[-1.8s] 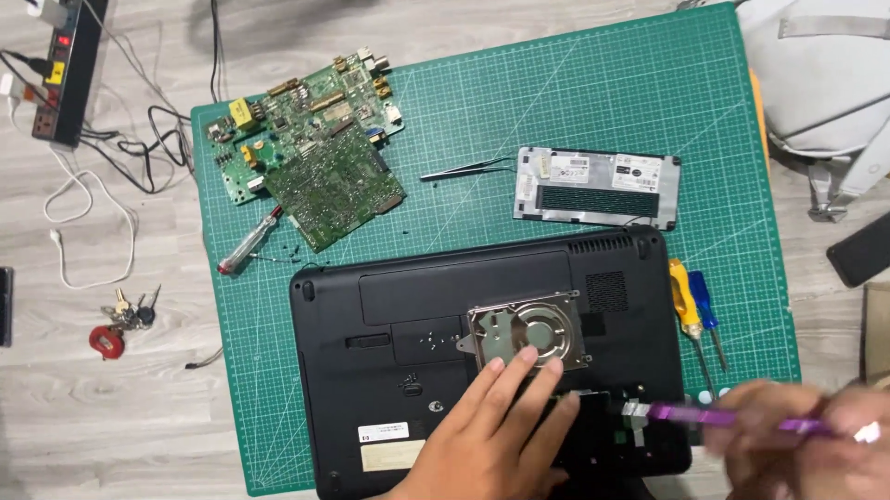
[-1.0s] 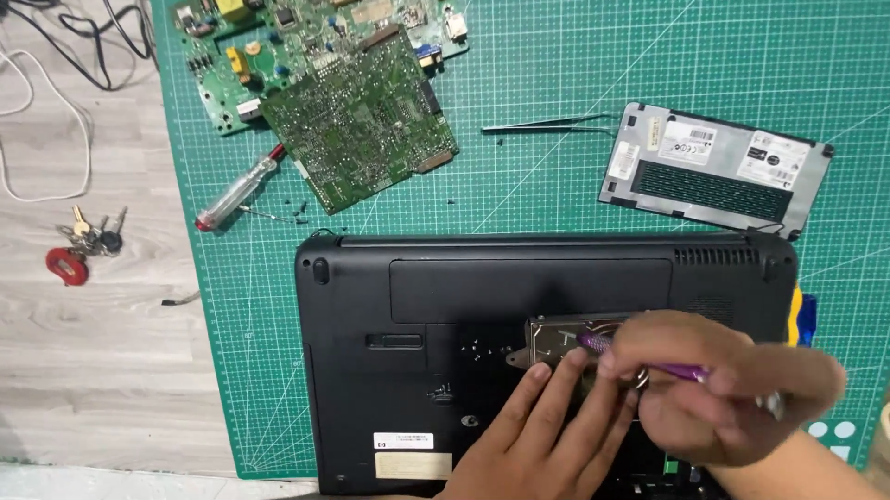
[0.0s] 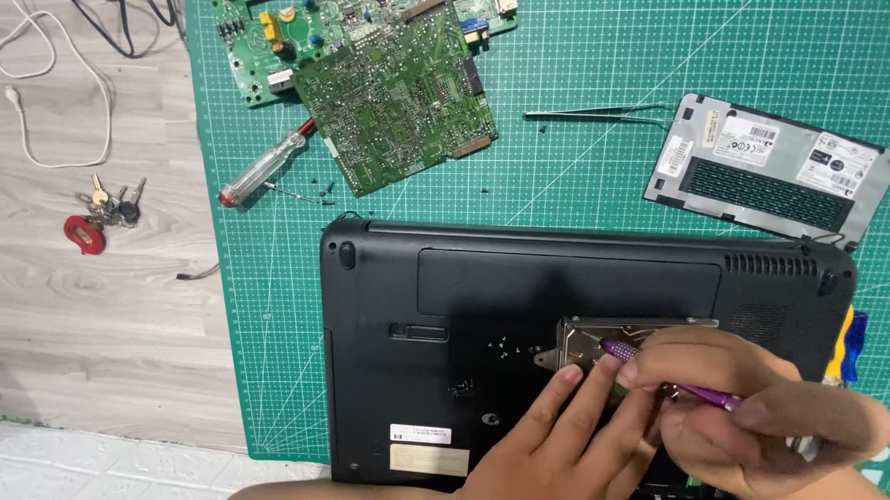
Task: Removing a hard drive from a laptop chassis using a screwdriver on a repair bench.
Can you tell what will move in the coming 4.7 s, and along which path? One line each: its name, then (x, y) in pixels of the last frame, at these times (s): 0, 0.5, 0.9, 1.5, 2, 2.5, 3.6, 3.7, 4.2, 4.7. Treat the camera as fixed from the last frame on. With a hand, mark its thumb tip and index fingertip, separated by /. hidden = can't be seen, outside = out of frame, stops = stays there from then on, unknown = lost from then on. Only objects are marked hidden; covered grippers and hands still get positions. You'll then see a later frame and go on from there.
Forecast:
purple precision screwdriver: (688, 387) (686, 386) (687, 385) (687, 386) (633, 394) (637, 387) (654, 368) (637, 380) (645, 382) (653, 389)
left hand: (656, 461)/(666, 401) (654, 458)/(666, 399) (653, 459)/(666, 400) (656, 457)/(666, 399) (655, 469)/(668, 412) (651, 468)/(660, 412) (655, 466)/(675, 418) (657, 464)/(677, 416) (653, 461)/(677, 419) (646, 452)/(653, 423)
right hand: (689, 406)/(719, 398) (691, 391)/(656, 395) (700, 405)/(647, 368) (698, 388)/(645, 374) (660, 411)/(611, 367) (600, 392)/(585, 351) (592, 371)/(623, 355) (599, 373)/(602, 355) (591, 381)/(612, 363) (616, 384)/(592, 362)

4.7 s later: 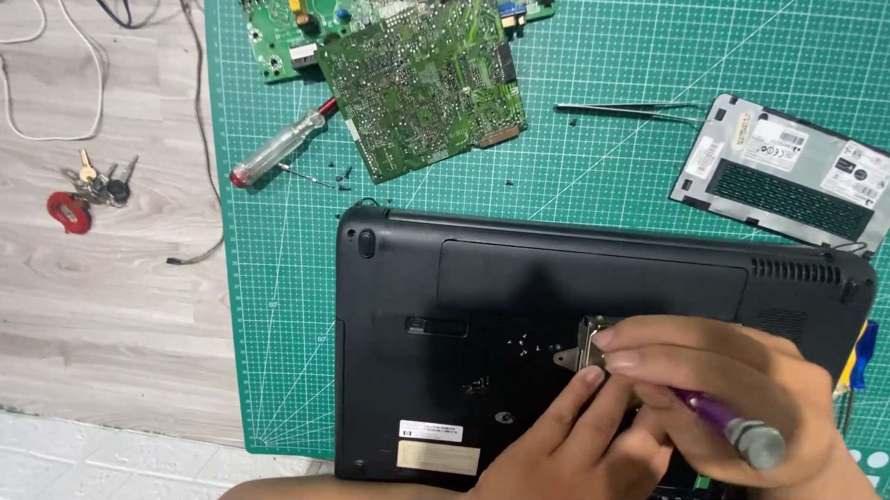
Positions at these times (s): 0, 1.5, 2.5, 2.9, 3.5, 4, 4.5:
purple precision screwdriver: (681, 394) (571, 370) (721, 361) (698, 362) (733, 368) (703, 395) (705, 373)
left hand: (666, 457)/(669, 427) (651, 475)/(681, 428) (670, 494)/(709, 431) (684, 482)/(709, 428) (681, 482)/(709, 425) (685, 477)/(709, 423) (683, 474)/(710, 424)
right hand: (643, 389)/(617, 366) (579, 366)/(573, 355) (709, 370)/(691, 349) (684, 364)/(673, 341) (712, 367)/(697, 342) (686, 363)/(673, 345) (675, 340)/(674, 334)

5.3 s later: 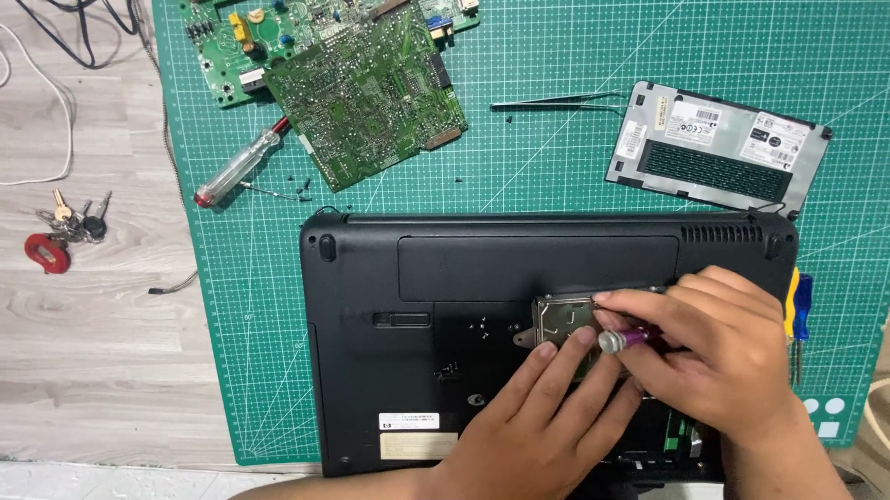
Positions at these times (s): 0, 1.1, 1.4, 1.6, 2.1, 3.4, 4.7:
purple precision screwdriver: (637, 336) (644, 333) (653, 337) (642, 341) (797, 380) (720, 295) (694, 321)
right hand: (603, 319)/(606, 302) (612, 311)/(614, 301) (625, 309)/(620, 304) (625, 311)/(608, 299) (781, 388)/(724, 338) (659, 294)/(708, 285) (628, 316)/(672, 311)

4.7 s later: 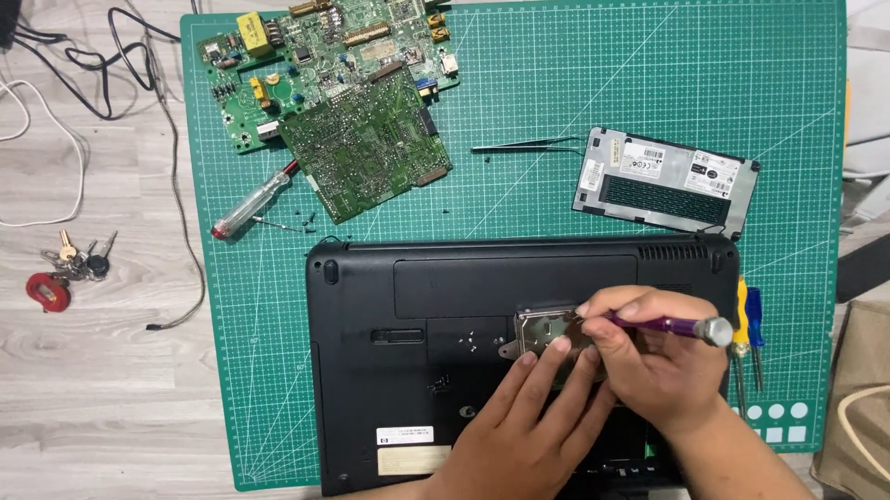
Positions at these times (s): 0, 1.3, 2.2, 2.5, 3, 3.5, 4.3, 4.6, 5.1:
purple precision screwdriver: (651, 322) hidden hidden hidden (673, 358) (662, 341) (653, 343) (706, 317) (790, 271)
silver hard drive in metal caddy: (574, 346) (671, 431) hidden hidden hidden hidden (598, 401) (583, 369) (603, 378)
left hand: (596, 436)/(617, 380) (687, 436)/(692, 416) (634, 414)/(691, 403) (643, 380)/(727, 353) (654, 385)/(660, 359) (641, 377)/(689, 347) (650, 395)/(689, 363) (562, 434)/(587, 297) (570, 416)/(598, 310)
right hand: (596, 322)/(631, 314) (611, 358)/(607, 332) (631, 339)/(622, 331) (631, 330)/(630, 331) (620, 324)/(616, 324) (623, 354)/(624, 335) (619, 336)/(617, 317) (655, 322)/(650, 314) (754, 280)/(745, 267)

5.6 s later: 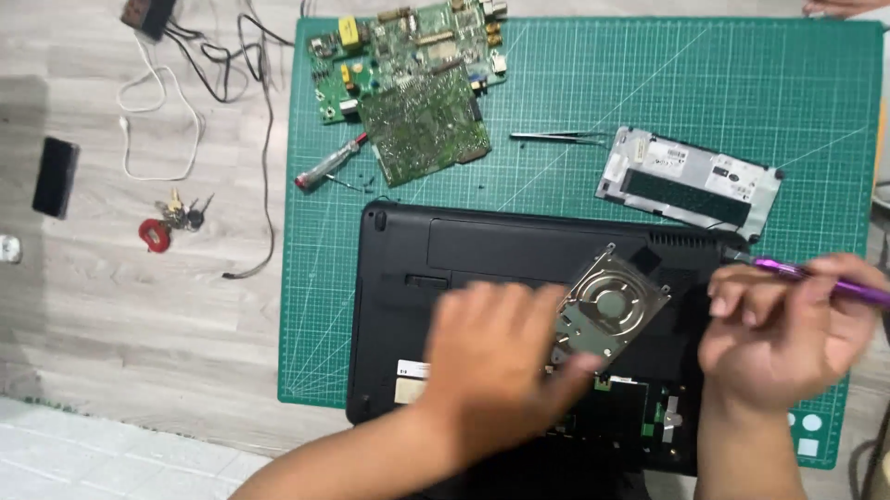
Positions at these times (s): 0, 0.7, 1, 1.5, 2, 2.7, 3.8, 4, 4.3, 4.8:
purple precision screwdriver: (820, 281) (651, 315) (646, 308) (683, 299) (690, 295) (697, 296) (654, 274) (648, 295) (612, 267) (593, 253)
silver hard drive in metal caddy: (606, 310) (584, 326) (571, 322) stops
left hand: (589, 357)/(556, 291) (484, 311)/(481, 279) (488, 310)/(484, 282) (488, 301)/(475, 296) (487, 299)/(480, 295) (548, 296)/(541, 292) (577, 415)/(606, 383) (585, 414)/(603, 391) (583, 410)/(595, 391) (587, 412)/(590, 393)
right hand: (821, 281)/(817, 278) (580, 390)/(622, 356) (591, 387)/(625, 348) (596, 382)/(667, 344) (605, 367)/(672, 337) (609, 361)/(681, 334) (596, 299)/(636, 316) (583, 309)/(612, 327) (547, 300)/(596, 309) (540, 287)/(587, 297)

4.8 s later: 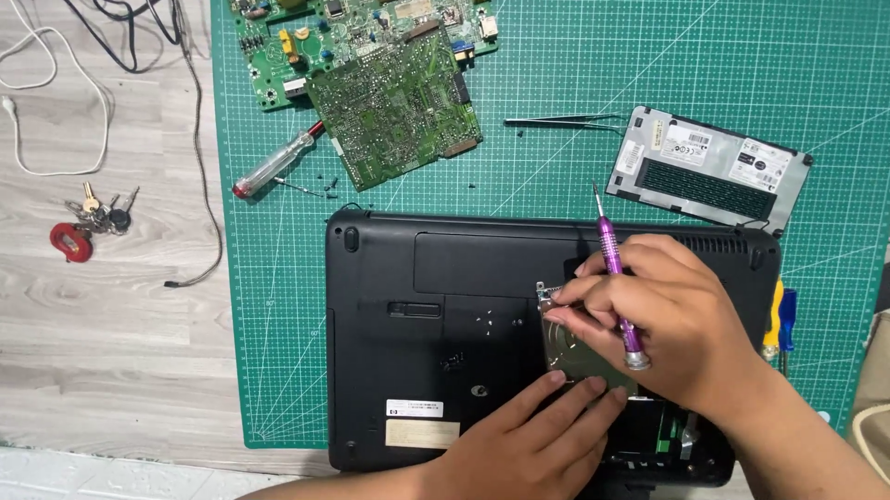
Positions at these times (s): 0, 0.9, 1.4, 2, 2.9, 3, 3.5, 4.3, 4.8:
purple precision screwdriver: (616, 278) (610, 335) (616, 326) (631, 316) (626, 290) (626, 290) (623, 289) (611, 315) (626, 313)
left hand: (610, 459)/(609, 431) (599, 444)/(600, 429) stops
right hand: (552, 318)/(612, 333) (577, 369)/(586, 368) (569, 362)/(593, 364) (578, 345)/(611, 364) (549, 311)/(601, 346) (550, 308)/(601, 345) (553, 307)/(600, 343) (559, 330)/(577, 346) (572, 318)/(595, 347)

